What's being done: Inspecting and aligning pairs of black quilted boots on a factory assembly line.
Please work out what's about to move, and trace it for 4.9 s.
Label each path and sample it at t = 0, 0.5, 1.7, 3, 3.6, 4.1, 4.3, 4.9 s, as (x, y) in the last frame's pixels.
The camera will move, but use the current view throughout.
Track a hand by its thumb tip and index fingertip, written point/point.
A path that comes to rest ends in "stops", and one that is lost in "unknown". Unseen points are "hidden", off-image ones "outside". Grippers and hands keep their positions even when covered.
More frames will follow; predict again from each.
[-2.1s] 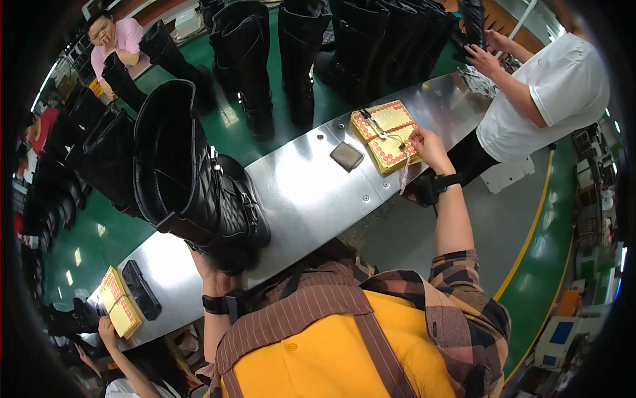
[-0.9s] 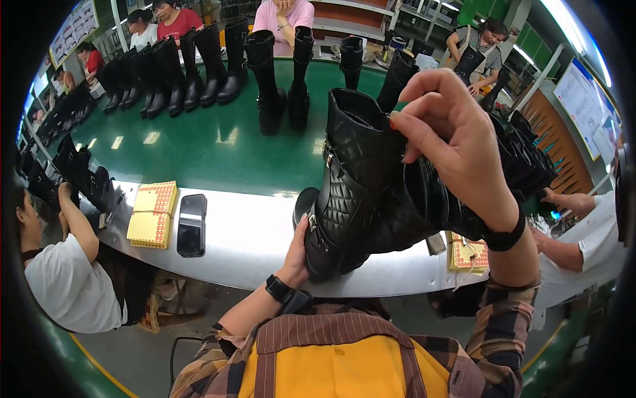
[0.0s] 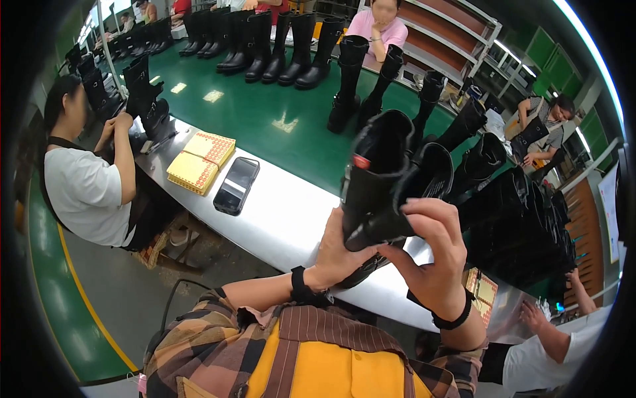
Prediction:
black quilted boot: (374, 179) (275, 154) (187, 64) (331, 71) stops
black quilted boot: (402, 211) (328, 178) (255, 90) (356, 81) stops
black quilted boot: (347, 85) (347, 85) (423, 219) (446, 272) (418, 237) (420, 233) (406, 227) (351, 196)
black quilted boot: (381, 88) (381, 88) (470, 179) (503, 242) (470, 281) (464, 273) (475, 264) (454, 268)
small red round sticker: (362, 161) (234, 151) hidden hidden hidden hidden hidden hidden
left hand: (385, 251)/(360, 204) (314, 209)/(304, 194) (255, 108)/(242, 99) (403, 162)/(399, 145) (379, 303)/(400, 222) (379, 278)/(393, 244) (367, 264)/(385, 233) (348, 244)/(355, 224)
right hand: (381, 250)/(404, 220) (404, 70)/(413, 55) (484, 201)/(502, 188) (494, 306)/(518, 289) (430, 315)/(467, 283) (385, 299)/(399, 280) (411, 298)/(418, 279) (393, 292)/(408, 281)

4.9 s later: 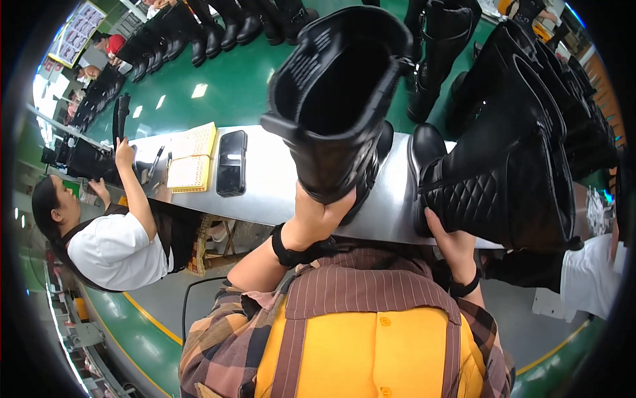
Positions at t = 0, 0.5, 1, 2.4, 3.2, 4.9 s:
black quilted boot: (338, 124) (294, 135) (324, 154) (458, 209) (350, 90) (331, 72)
black quilted boot: (492, 169) (501, 173) (479, 185) (567, 213) (451, 109) (453, 74)
left hand: (350, 183)/(348, 157) (351, 209)/(343, 186) (350, 187)/(370, 172) (354, 177)/(345, 127) (314, 160)/(348, 147) (310, 172)/(318, 148)
right hand: (429, 216)/(442, 199) (430, 221)/(437, 210) (464, 216)/(440, 197) (442, 147)/(410, 143) (477, 186)/(446, 172) (453, 193)/(437, 176)

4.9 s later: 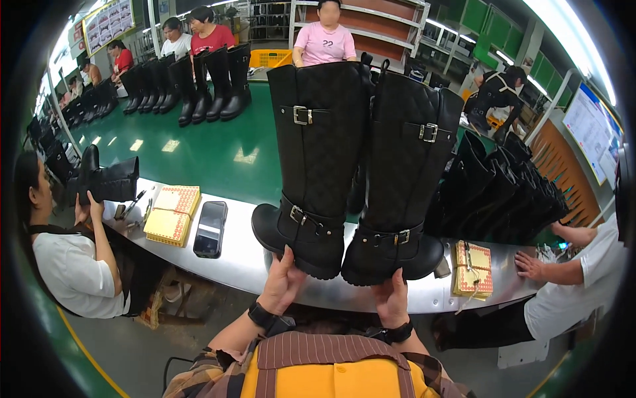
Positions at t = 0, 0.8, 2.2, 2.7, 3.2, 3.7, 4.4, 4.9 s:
black quilted boot: (313, 169) (311, 171) (273, 143) (344, 209) (354, 212) (333, 207) (280, 188) (221, 91)
black quilted boot: (402, 179) (405, 191) (403, 231) (403, 231) (403, 231) (403, 231) (319, 215) (257, 88)
small red round sticker: hidden hidden hidden hidden (409, 165) (358, 218) (240, 170) (244, 94)
left hand: (286, 247)/(292, 229) (285, 250)/(295, 232) (293, 244)/(316, 248) (304, 235)/(331, 241) (308, 235)/(336, 240) (338, 279)/(319, 246) (320, 251)/(303, 234) (251, 105)/(239, 104)
right hand: (401, 268)/(387, 257) (395, 271)/(385, 254) (476, 283)/(479, 281) (503, 213)/(502, 213) (412, 166)/(418, 154) (462, 158)/(445, 140) (346, 286)/(349, 254) (376, 295)/(376, 298)

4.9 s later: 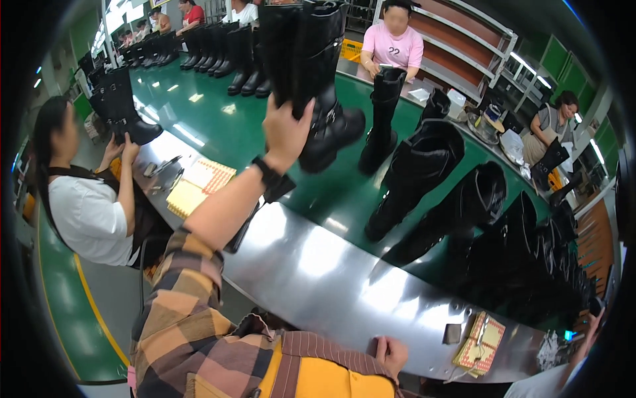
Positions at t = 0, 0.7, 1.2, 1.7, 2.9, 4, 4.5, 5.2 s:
black quilted boot: (283, 75) (326, 73) (308, 86) stops
black quilted boot: (323, 85) (350, 84) (332, 86) stops
black quilted boot: (381, 119) (381, 119) (381, 119) (342, 110) (346, 268) (335, 300) (330, 298) (271, 318)
black quilted boot: (431, 109) (431, 109) (431, 109) (364, 112) (458, 319) (445, 342) (444, 341) (357, 372)
small red round sticker: (307, 88) (323, 46) (317, 44) hidden hidden hidden hidden hidden
left hand: (313, 103)/(299, 97) (338, 110)/(325, 102) (402, 151)/(385, 128) (357, 128)/(346, 130) (336, 294)/(285, 275) (327, 309)/(350, 308) (325, 309)/(348, 310) (354, 330)/(362, 306)
right hand: (380, 340)/(379, 342) (375, 352)/(378, 349) (369, 347)/(370, 346) (375, 342)/(376, 342) (395, 332)/(406, 324) (418, 351)/(403, 329) (415, 352)/(402, 328) (400, 328)/(423, 298)

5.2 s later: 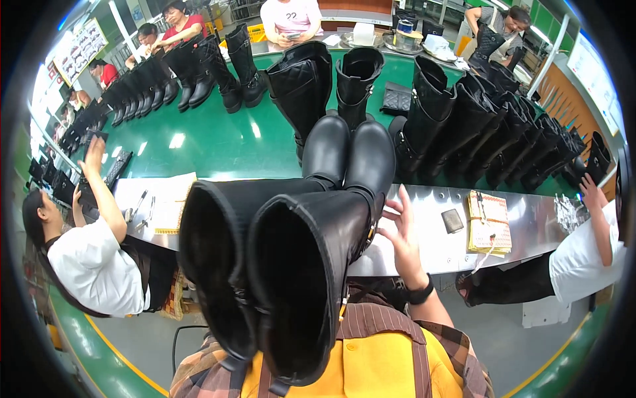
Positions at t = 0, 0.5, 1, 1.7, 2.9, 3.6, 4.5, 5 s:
black quilted boot: (238, 244) (430, 263) (314, 161) (313, 155) (396, 236) (429, 207) (340, 158) (306, 158)
black quilted boot: (318, 249) (394, 179) (399, 159) (399, 145) (435, 275) (473, 242) (406, 156) (303, 82)
left hand: (338, 245)/(338, 222) (324, 202)/(344, 198) (284, 213)/(315, 201) (281, 213)/(306, 199) (343, 222)/(361, 224) (333, 207)/(344, 194) (353, 242)/(349, 198) (332, 194)/(311, 164)
right hand: (384, 227)/(394, 193) (413, 222)/(391, 216) (424, 224)/(399, 210) (421, 224)/(397, 207) (392, 232)/(381, 205) (438, 249)/(440, 234) (372, 240)/(394, 203) (377, 254)/(381, 235)

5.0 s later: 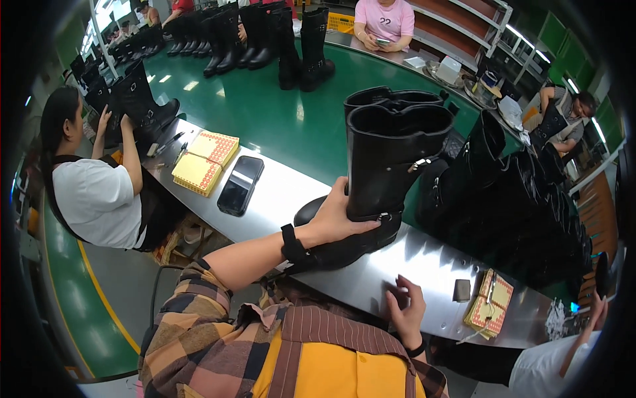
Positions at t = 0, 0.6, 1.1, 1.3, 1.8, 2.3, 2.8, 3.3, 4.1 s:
black quilted boot: (373, 184) (370, 59) (356, 59) stops
black quilted boot: (397, 104) (355, 38) (381, 61) (379, 67) stops
black quilted boot: (462, 169) (462, 169) (462, 169) (462, 169) (462, 169) (462, 169) (462, 169) (439, 140) (360, 191)
black quilted boot: (487, 204) (487, 204) (487, 204) (487, 204) (487, 204) (487, 204) (487, 204) (462, 167) (486, 261)
left hand: (377, 225)/(367, 187) (380, 78)/(362, 64) (377, 97)/(367, 93) (375, 90)/(378, 119) outside unknown
right hand: (389, 295)/(400, 278) (392, 311)/(393, 307) (395, 303)/(400, 301) (394, 302)/(399, 297) (398, 296)/(402, 292) (398, 295)/(402, 292) (394, 296)/(399, 292) (402, 290)/(442, 270) (447, 287)/(450, 284)

